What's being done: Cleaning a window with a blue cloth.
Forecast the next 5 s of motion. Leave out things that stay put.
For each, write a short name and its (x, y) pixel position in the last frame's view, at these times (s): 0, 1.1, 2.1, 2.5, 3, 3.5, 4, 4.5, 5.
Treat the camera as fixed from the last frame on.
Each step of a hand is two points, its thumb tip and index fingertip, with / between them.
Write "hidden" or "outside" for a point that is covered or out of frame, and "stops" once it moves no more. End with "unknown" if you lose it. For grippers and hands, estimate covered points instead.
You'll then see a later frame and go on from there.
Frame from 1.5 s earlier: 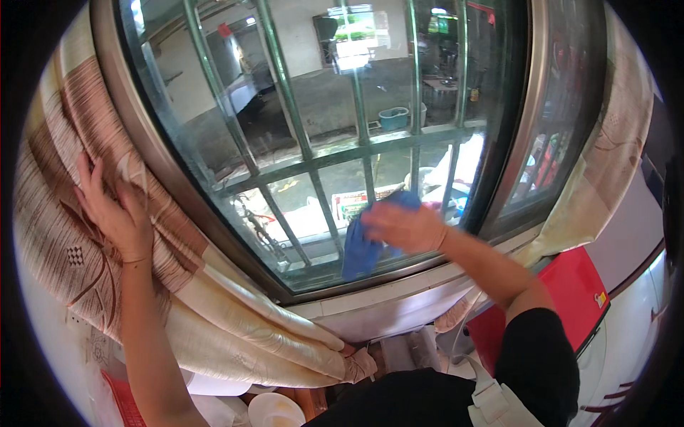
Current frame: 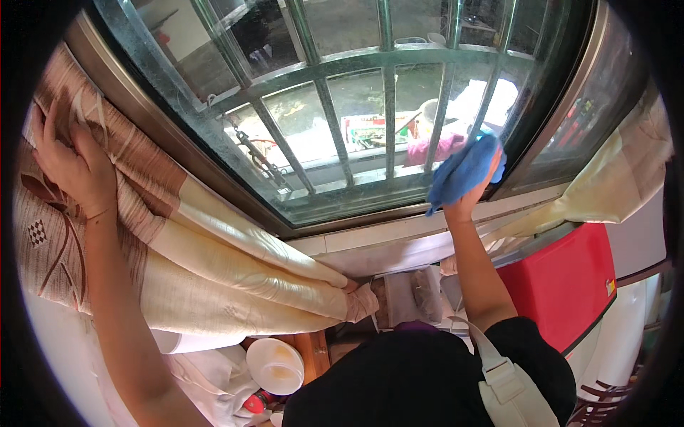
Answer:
blue cloth: (463, 173) (401, 228) hidden hidden hidden hidden hidden hidden hidden
cream and brown curtain: (107, 197) (124, 211) hidden hidden hidden hidden hidden hidden (38, 150)
left hand: (66, 121)/(56, 101) (68, 118)/(61, 91) (86, 138)/(71, 111) (90, 137)/(78, 112) (90, 139)/(81, 108) (95, 133)/(87, 100) (90, 147)/(79, 119) (96, 137)/(81, 107) (92, 131)/(66, 110)
right hand: (464, 163)/(476, 144) (386, 239)/(381, 228) unknown

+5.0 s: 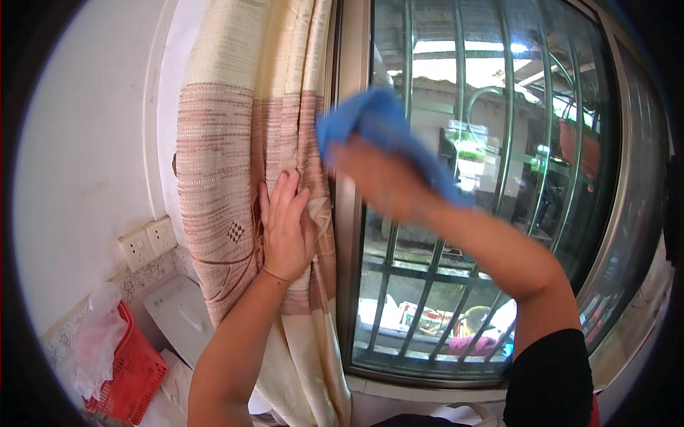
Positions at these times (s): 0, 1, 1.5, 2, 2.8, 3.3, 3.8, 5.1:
blue cloth: (379, 128) (390, 370) (622, 175) (512, 366) (416, 370) (392, 383) (518, 367) (615, 248)
sliding mesh window screen: (636, 197) (636, 197) (636, 197) (636, 197) (636, 197) (636, 197) (636, 197) (645, 224)
cream and brown curtain: (251, 171) (257, 193) (249, 184) (266, 236) (264, 294) (277, 292) (290, 291) (240, 137)
left hand: (299, 214)/(305, 188) (299, 211)/(311, 182) (287, 205)/(294, 177) (289, 201)/(292, 173) (270, 187)/(272, 165) unknown
right hand: (348, 171)/(335, 160) (375, 384)/(368, 379) (583, 141)/(583, 123) (490, 361)/(507, 353) (399, 375)/(393, 370) (383, 388)/(383, 381) (503, 370)/(515, 362) (593, 228)/(617, 214)

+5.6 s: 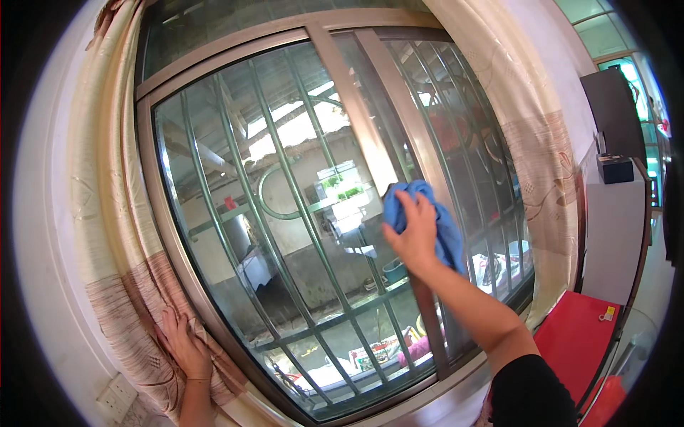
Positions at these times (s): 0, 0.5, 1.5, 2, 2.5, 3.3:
blue cloth: (425, 216) (263, 277) (350, 186) (396, 255) (422, 227) (429, 318)
sliding mesh window screen: (438, 176) (322, 216) (339, 305) stops
cream and brown curtain: (134, 288) (132, 298) (134, 288) (152, 311) (178, 325) (214, 359)
left hand: (187, 336)/(181, 317) (190, 335)/(185, 316) (231, 345)/(245, 330) (229, 342)/(243, 326) (224, 337)/(238, 323) (216, 333)/(237, 317)
right hand: (387, 227)/(400, 193) (259, 311)/(237, 290) (328, 211)/(322, 202) (374, 294)/(372, 285) (412, 240)/(409, 219) (412, 326)/(418, 313)

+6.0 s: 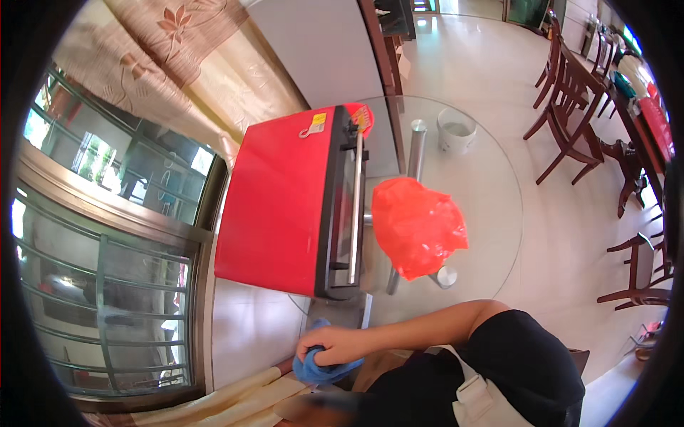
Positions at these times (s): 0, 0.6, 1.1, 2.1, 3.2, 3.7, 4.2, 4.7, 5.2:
blue cloth: (321, 363) (501, 277) (473, 228) (314, 187) (232, 57) (246, 87) (260, 104) (298, 73) (281, 100)
cream and brown curtain: (182, 48) (182, 48) (182, 48) (182, 48) (198, 15) (195, 27) (224, 53) (261, 35) (239, 63)
left hand: (123, 412)/(102, 411) (209, 355)/(169, 336) (170, 288)/(139, 261) (106, 398)/(79, 390) (147, 312)/(138, 302) (139, 330)/(123, 320) (135, 333)/(120, 323) (136, 337)/(117, 327) (253, 274)/(249, 263)
right hand: (316, 360)/(305, 359) (506, 257)/(498, 254) (489, 192)/(482, 190) (315, 144)/(300, 120) (226, 22)/(220, 11) (232, 56)/(222, 35) (242, 69)/(250, 65) (278, 36)/(283, 30) (273, 75)/(262, 65)

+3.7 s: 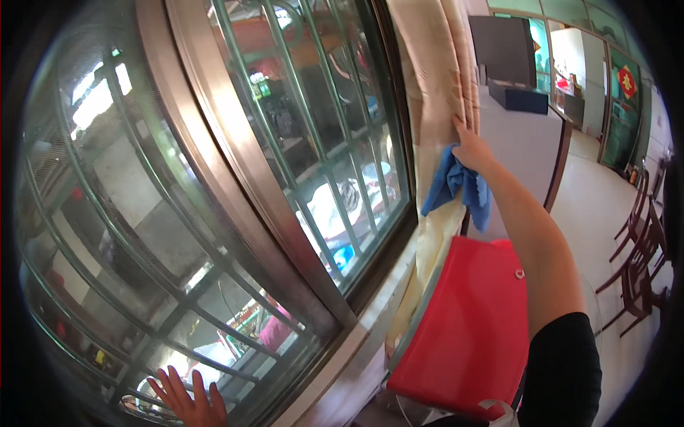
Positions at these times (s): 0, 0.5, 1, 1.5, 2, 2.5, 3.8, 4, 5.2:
blue cloth: (457, 186) (449, 206) (487, 191) (473, 213) (490, 203) (434, 234) (361, 348) (363, 349) (331, 195)
cream and brown curtain: (440, 91) (447, 136) (476, 136) (464, 155) (465, 155) (449, 161) (433, 93) stops
left hand: (213, 385)/(197, 368) (199, 382)/(186, 367) (199, 388)/(181, 370) (380, 371)/(375, 357) (421, 328)/(407, 319) (394, 373)/(391, 362) outside (315, 423)/(308, 411) (323, 416)/(319, 397)
right hand: (458, 147)/(454, 117) (450, 162)/(453, 160) (488, 147)/(488, 141) (479, 186)/(469, 170) (501, 171)/(488, 160) (423, 211)/(424, 208) (357, 360)/(355, 349) (364, 345)/(359, 340) (310, 234)/(294, 218)

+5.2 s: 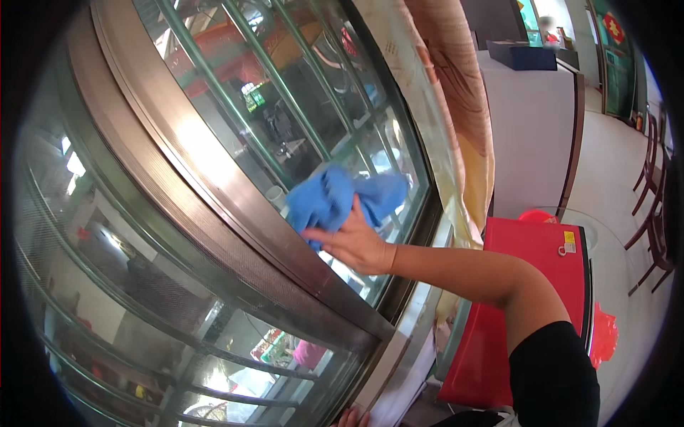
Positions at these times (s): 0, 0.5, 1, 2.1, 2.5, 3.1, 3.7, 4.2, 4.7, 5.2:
blue cloth: (342, 199) (422, 142) (359, 166) (412, 156) (303, 118) (368, 215) (430, 217) (404, 281) (440, 199) (413, 270)
left hand: outside/(364, 413) outside/(367, 414) outside/(367, 414) (376, 426)/(368, 410) (378, 418)/(370, 400) outside/(361, 416) outside/(372, 418) outside/(368, 421) outside/(371, 422) outside/(372, 417)
right hand: (326, 247)/(304, 233) (391, 121)/(397, 111) (345, 195)/(341, 168) (401, 152)/(408, 149) (287, 170)/(272, 145) (351, 257)/(335, 248) (422, 234)/(423, 215) (407, 301)/(404, 288) (438, 211)/(433, 204) (420, 287)/(409, 275)

